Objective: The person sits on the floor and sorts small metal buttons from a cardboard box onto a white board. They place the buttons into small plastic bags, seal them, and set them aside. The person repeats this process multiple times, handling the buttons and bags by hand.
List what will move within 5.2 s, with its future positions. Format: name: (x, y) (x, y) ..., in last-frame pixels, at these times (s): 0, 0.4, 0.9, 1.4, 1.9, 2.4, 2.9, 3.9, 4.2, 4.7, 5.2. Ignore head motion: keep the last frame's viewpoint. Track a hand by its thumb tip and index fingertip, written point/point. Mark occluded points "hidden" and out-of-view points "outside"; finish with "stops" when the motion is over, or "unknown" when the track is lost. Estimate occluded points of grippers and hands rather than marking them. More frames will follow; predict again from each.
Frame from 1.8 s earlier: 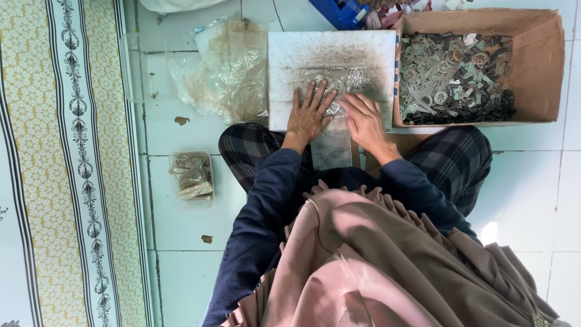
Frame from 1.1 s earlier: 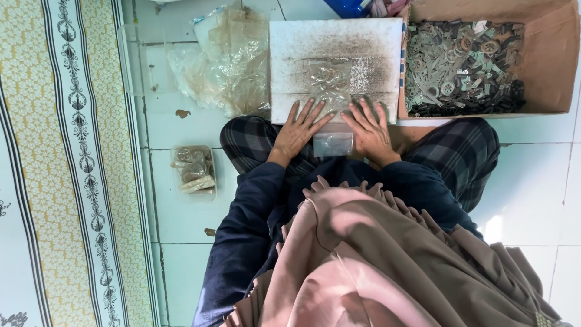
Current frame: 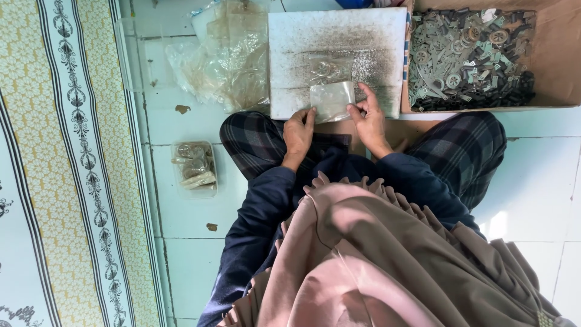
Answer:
left hand: (313, 109)/(312, 115) (312, 111)/(308, 111) (321, 119)/(335, 100) (319, 118)/(335, 102) (321, 118)/(325, 108) (319, 105)/(319, 105) (315, 97)/(309, 90) (324, 106)/(327, 101) (321, 103)/(316, 101) (313, 101)/(309, 94) (317, 102)/(316, 95)
right hand: (350, 107)/(360, 82) (341, 112)/(341, 95) (343, 114)/(342, 96) (342, 125)/(338, 99) (346, 118)/(340, 103) (352, 100)/(351, 97) (350, 100)/(344, 96) (340, 108)/(341, 98) (345, 99)/(344, 97) (345, 98)/(344, 96) (348, 96)/(348, 92)

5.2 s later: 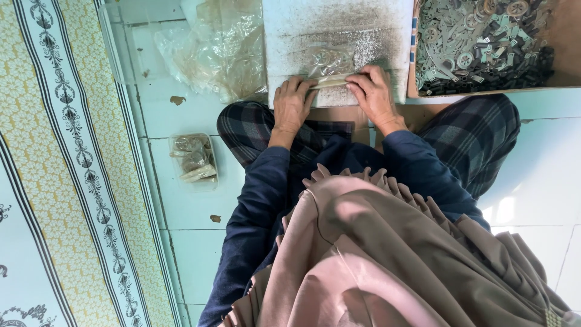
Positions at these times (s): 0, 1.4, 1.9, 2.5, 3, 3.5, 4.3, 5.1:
small clear plastic bag of buttons: (331, 70) (330, 63) (328, 56) (325, 55) (322, 54) (322, 54) (322, 58) (324, 69)
left hand: (315, 90)/(314, 83) (325, 94)/(334, 81) (328, 97)/(334, 77) (328, 98)/(329, 74) (326, 96)/(329, 73) (325, 97)/(328, 74) (331, 99)/(334, 77) (331, 101)/(334, 79)
right hand: (348, 83)/(348, 78) (347, 73)/(357, 71) (378, 3)/(379, 2) outside outside outside (345, 70)/(343, 63) (355, 49)/(367, 35)

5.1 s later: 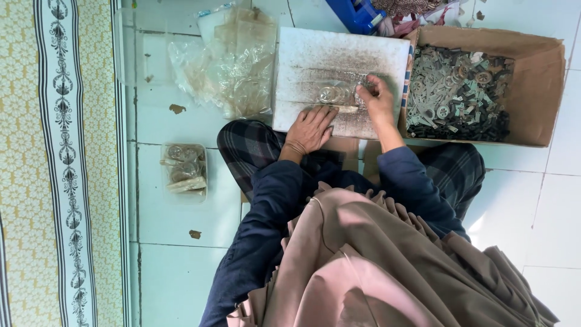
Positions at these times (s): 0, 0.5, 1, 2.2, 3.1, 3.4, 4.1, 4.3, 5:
small clear plastic bag of buttons: (336, 98) (315, 105) (200, 156) (191, 149) stops
brown patterned cloth: (404, 6) (404, 6) (404, 6) (404, 6) (443, 3) (367, 131) (388, 107) (391, 120) (383, 132)
left hand: (332, 128)/(338, 109) (292, 117)/(281, 103) (196, 160)/(183, 158) (351, 92)/(358, 90) (360, 93)/(366, 87) (366, 118)/(386, 126) (390, 123)/(380, 112) (389, 123)/(390, 124) (373, 110)/(383, 121)
right hand: (358, 86)/(369, 77) (331, 89)/(333, 87) (217, 151)/(205, 139) (392, 48)/(390, 37) (482, 66)/(476, 33) (430, 153)/(417, 125) (411, 137)/(391, 123) (409, 139)/(394, 129) (407, 137)/(376, 131)

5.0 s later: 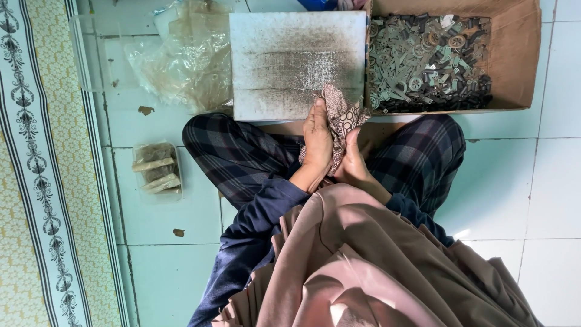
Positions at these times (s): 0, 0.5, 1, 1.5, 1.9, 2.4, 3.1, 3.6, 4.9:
brown patterned cloth: (340, 123) (302, 111) (341, 110) (327, 114) (346, 121) (332, 124) (340, 131) (356, 121) (333, 125)
left hand: (315, 101)/(329, 111) (279, 91)/(291, 90) (335, 109)/(335, 120) (322, 104)/(323, 114) (350, 119)/(355, 123) (332, 114)/(334, 118) (317, 112)/(345, 118) (307, 107)/(345, 106) (334, 129)/(337, 116)
right hand: (358, 125)/(335, 121) (377, 131)/(336, 110) (380, 126)/(344, 101) (378, 127)/(343, 104) (352, 115)/(348, 102) (334, 122)/(335, 115) (345, 108)/(339, 106) (388, 90)/(376, 96) (338, 113)/(337, 105)

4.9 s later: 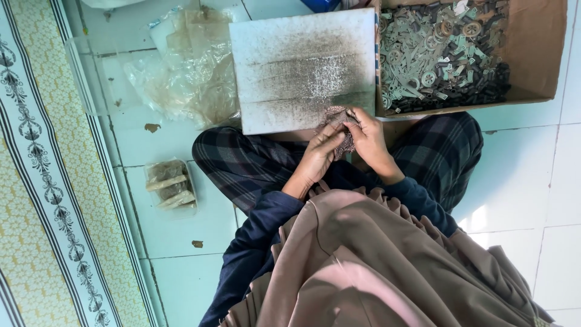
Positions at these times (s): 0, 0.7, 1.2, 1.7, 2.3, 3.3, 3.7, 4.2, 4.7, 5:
brown patterned cloth: (338, 127) outside outside stops
round metal button: hidden hidden hidden hidden hidden (413, 69) (358, 51) (307, 30) (315, 28) (315, 28)
round metal button: hidden hidden hidden hidden hidden (432, 70) (391, 39) (325, 27) (333, 25) (333, 25)
left hand: (339, 134)/(342, 119) (337, 127)/(340, 116) (400, 89)/(410, 74) (408, 75)/(412, 66) (395, 65)/(400, 49) (405, 73)/(411, 68) (350, 49)/(353, 38) (303, 30)/(302, 21) (363, 25)/(370, 16) (408, 83)/(420, 62)
right hand: (343, 119)/(341, 111) outside (464, 28)/(460, 23) (429, 43)/(440, 24) (413, 67)/(408, 62) (430, 70)/(435, 59) (393, 38)/(395, 29) (325, 27)/(325, 15) (393, 15)/(391, 7) (435, 68)/(437, 61)

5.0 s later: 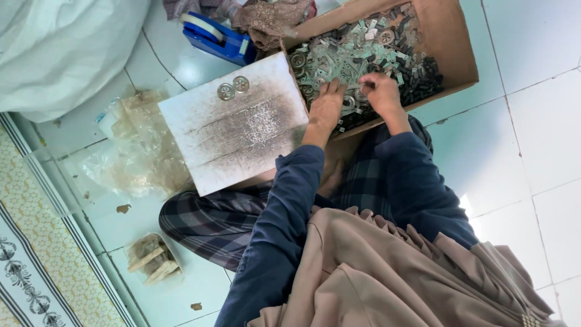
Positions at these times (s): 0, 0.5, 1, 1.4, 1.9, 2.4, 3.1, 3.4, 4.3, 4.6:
round metal button: hidden hidden hidden (315, 93) (237, 104) (240, 104) stops
round metal button: hidden hidden (360, 86) (358, 80) (254, 100) (253, 98) (257, 97) stops
round metal button: hidden hidden hidden hidden hidden hidden hidden hidden (330, 83) (254, 111)
round metal button: hidden hidden hidden hidden hidden hidden hidden (354, 91) (345, 85) (278, 105)
left hand: (342, 104)/(346, 84) (333, 108)/(334, 106) (335, 107)/(337, 103) (309, 98)/(311, 95) (231, 107)/(233, 106) (234, 106)/(234, 104) (268, 96)/(265, 84) (326, 97)/(329, 86) (333, 81)/(328, 77) (254, 109)/(250, 108)
right hand: (361, 85)/(361, 79) (356, 96)/(354, 84) (367, 84)/(363, 75) (366, 81)/(364, 68) (259, 97)/(254, 87) (258, 96)/(253, 86) (333, 81)/(329, 74) (355, 91)/(352, 81) (349, 83)/(351, 78) (283, 104)/(282, 98)

